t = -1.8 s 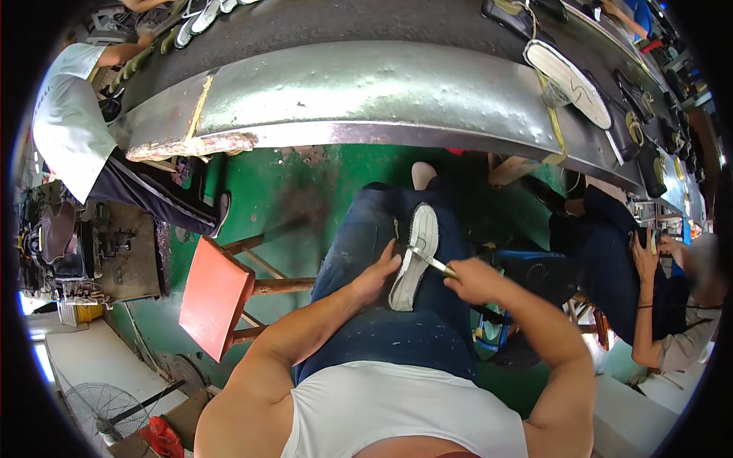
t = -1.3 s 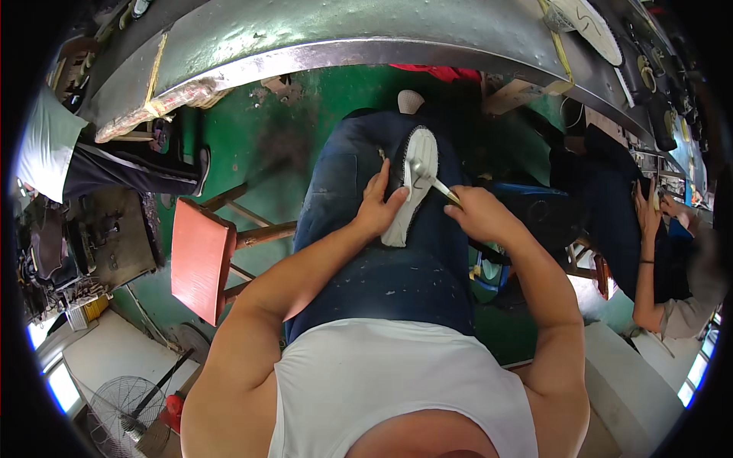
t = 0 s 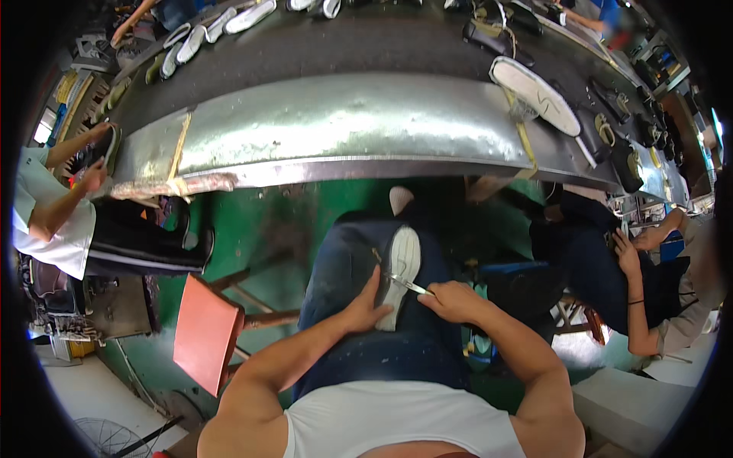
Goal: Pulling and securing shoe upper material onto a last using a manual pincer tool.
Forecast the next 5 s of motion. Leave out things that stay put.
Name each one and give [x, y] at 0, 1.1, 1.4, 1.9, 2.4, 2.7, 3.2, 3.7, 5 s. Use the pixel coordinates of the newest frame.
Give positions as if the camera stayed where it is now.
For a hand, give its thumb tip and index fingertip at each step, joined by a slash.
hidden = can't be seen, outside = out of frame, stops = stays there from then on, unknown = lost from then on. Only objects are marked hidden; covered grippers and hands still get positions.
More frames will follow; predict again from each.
metal lasting pincers: [415, 287] [389, 9] [384, 8] outside outside outside [436, 0] [404, 80] [504, 11]
black shoe on last, white underside: [397, 276] [268, 47] [269, 41] [270, 45] stops
black shoe on last, white underside: hidden outside outside outside outside outside [410, 2] [338, 84] [268, 126]
left hand: [390, 308]/[377, 268] [271, 62]/[269, 49] [269, 60]/[271, 34] [262, 73]/[262, 38] [260, 69]/[264, 39] [260, 69]/[265, 40] [265, 67]/[263, 39] [304, 74]/[331, 77] [265, 140]/[250, 106]
right hand: [424, 294]/[435, 294] [385, 17]/[397, 25] [377, 9]/[383, 14] [435, 3]/[444, 7] [409, 1]/[427, 6] outside [416, 10]/[427, 15] [393, 102]/[399, 88] [509, 22]/[514, 19]

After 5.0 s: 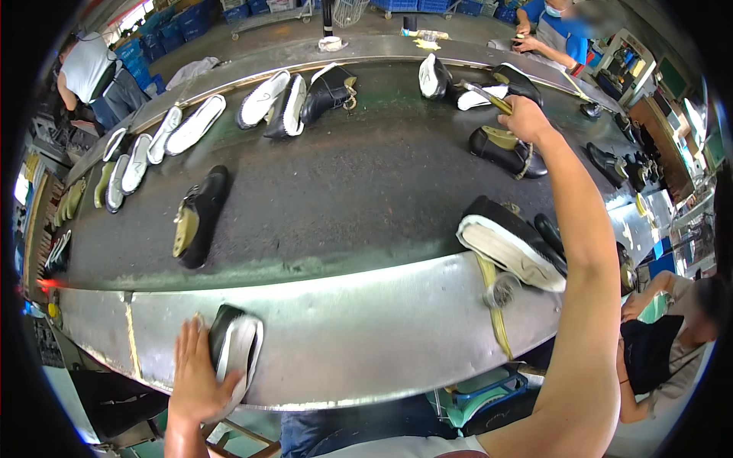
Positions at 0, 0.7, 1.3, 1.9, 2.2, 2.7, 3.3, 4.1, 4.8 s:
metal lasting pincers: [495, 101] [446, 438] outside [407, 456] outside [403, 438] [432, 441] [428, 427] [421, 457]
black shoe on last, white underside: [233, 357] outside outside outside outside outside outside [396, 456] [402, 451]
black shoe on last, white underside: [482, 96] [543, 192] stops
left hand: [236, 375]/[201, 327] [332, 452]/[299, 415] [363, 457]/[355, 438] [368, 449]/[362, 421] [371, 442]/[371, 418] [367, 434]/[365, 416] outside/[378, 455] outside/[391, 436] [383, 451]/[383, 431]
right hand: [503, 119]/[508, 109] outside/[435, 448] outside outside outside [409, 452]/[409, 443] outside/[422, 454] [426, 450]/[428, 432] outside/[439, 454]

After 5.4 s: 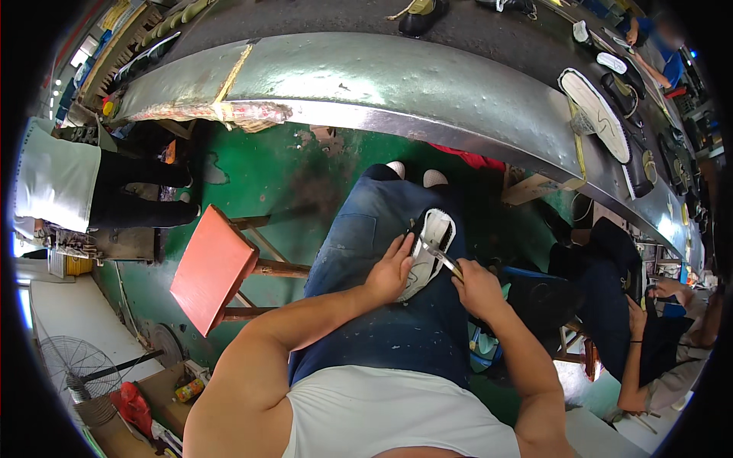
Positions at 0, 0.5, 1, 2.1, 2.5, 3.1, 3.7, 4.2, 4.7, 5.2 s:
metal lasting pincers: [443, 260] [460, 240] [451, 267] [452, 268] [432, 272] [435, 266] [460, 238] [444, 262] [445, 277] [516, 151]
black shoe on last, white underside: [423, 254] [426, 255] [423, 258] [428, 261] [421, 254] [420, 254] [428, 259] [422, 262] [423, 257] [401, 46]
left hand: [410, 258]/[408, 235] [419, 266]/[435, 243] [402, 291]/[399, 245] [410, 252]/[413, 247] [410, 240]/[413, 226] [414, 248]/[409, 221] [425, 253]/[431, 227] [413, 281]/[403, 242] [421, 259]/[409, 223] [423, 20]/[404, 26]
right hand: [457, 282]/[461, 263] [459, 268]/[464, 266] [453, 289]/[456, 292] [458, 289]/[462, 291] [433, 289]/[438, 282] [430, 285]/[430, 281] [460, 247]/[456, 262] [449, 274]/[456, 275] [451, 293]/[452, 297] [518, 172]/[533, 152]

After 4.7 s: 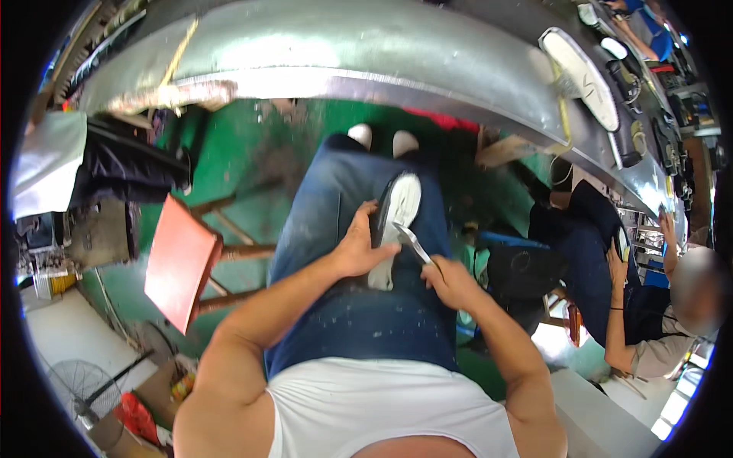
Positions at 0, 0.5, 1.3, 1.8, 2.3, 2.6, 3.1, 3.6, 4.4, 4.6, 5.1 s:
metal lasting pincers: [418, 250] [494, 113] [512, 104] [502, 85] [499, 123] [428, 195] [467, 149] [418, 237] [421, 265] [465, 232] [433, 215]
black shoe on last, white underside: [393, 229] outside outside outside outside hidden hidden hidden hidden hidden hidden
black shoe on last, white underside: hidden outside outside outside [365, 145] [387, 239] [393, 247] [391, 239] [386, 238] [407, 270] [404, 275]
left hand: [390, 231]/[374, 193] outside outside outside [365, 149]/[361, 107] [382, 222]/[395, 171] [396, 210]/[407, 180] [391, 196]/[397, 174] [387, 205]/[390, 177] [386, 282]/[399, 225] [388, 293]/[387, 245]
right hand: [426, 268]/[427, 271] [497, 136]/[514, 114] [508, 111]/[530, 95] [505, 97]/[525, 80] [469, 153]/[486, 133] [410, 227]/[420, 198] [444, 179]/[448, 177] [418, 258]/[408, 257] [432, 287]/[429, 266] [431, 269]/[434, 245] [415, 241]/[412, 223]

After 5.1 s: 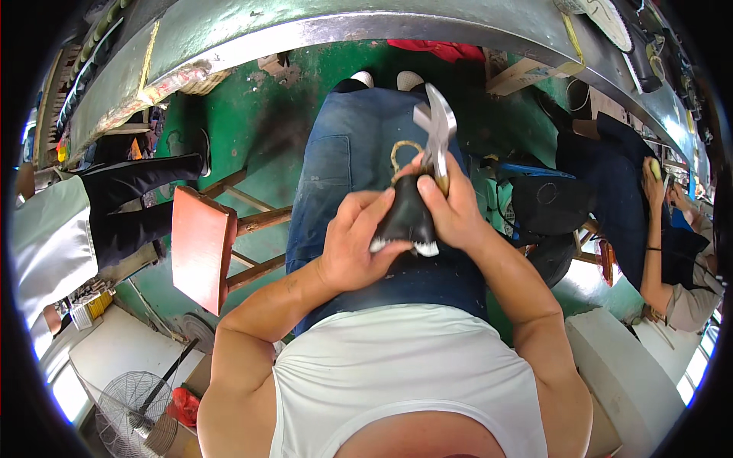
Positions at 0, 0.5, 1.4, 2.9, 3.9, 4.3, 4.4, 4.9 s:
metal lasting pincers: [439, 147] [439, 145] [446, 190] [435, 148] [439, 146] [413, 141] [420, 139] [520, 154]
black shoe on last, white underside: [407, 215] [400, 171] [407, 170] [405, 167] [389, 178] [386, 188] [385, 187] [383, 166]
left hand: [404, 238]/[392, 186] [380, 163]/[388, 153] [401, 201]/[388, 154] [389, 183]/[378, 154] [351, 216]/[365, 173] [345, 214]/[367, 188] [345, 211]/[369, 186] [343, 193]/[357, 147]
right hand: [423, 178]/[418, 159] [420, 182]/[432, 164] [453, 209]/[457, 194] [439, 166]/[453, 170] [469, 158]/[450, 128] [442, 121]/[432, 110] [453, 126]/[451, 117] [517, 173]/[514, 172]

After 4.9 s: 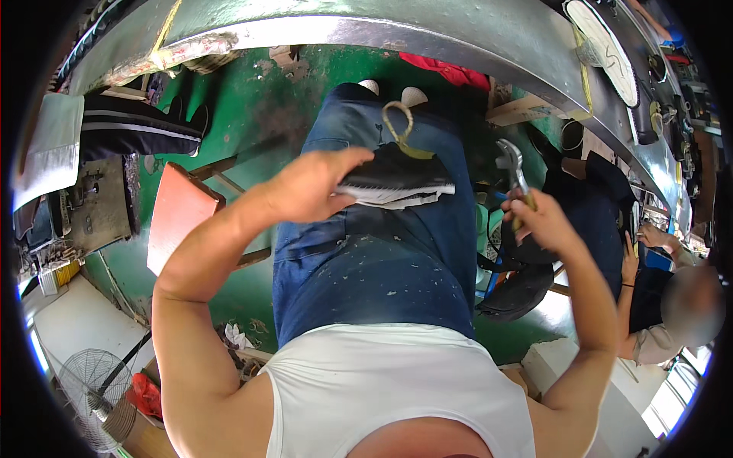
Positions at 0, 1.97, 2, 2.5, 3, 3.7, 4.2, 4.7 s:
metal lasting pincers: [519, 185] [442, 193] [442, 194] [459, 204] [433, 196] outside outside outside
black shoe on last, white underside: [393, 179] [427, 178] [426, 180] [425, 185] [420, 186] outside outside outside
left hand: [348, 198]/[371, 155] [410, 188]/[395, 151] [408, 186]/[393, 151] [411, 186]/[422, 154] [404, 207]/[390, 158] outside outside outside
right hand: [514, 203]/[510, 201] [453, 223]/[453, 207] [456, 216]/[457, 201] [456, 221]/[450, 226] [441, 212]/[451, 213] outside outside outside

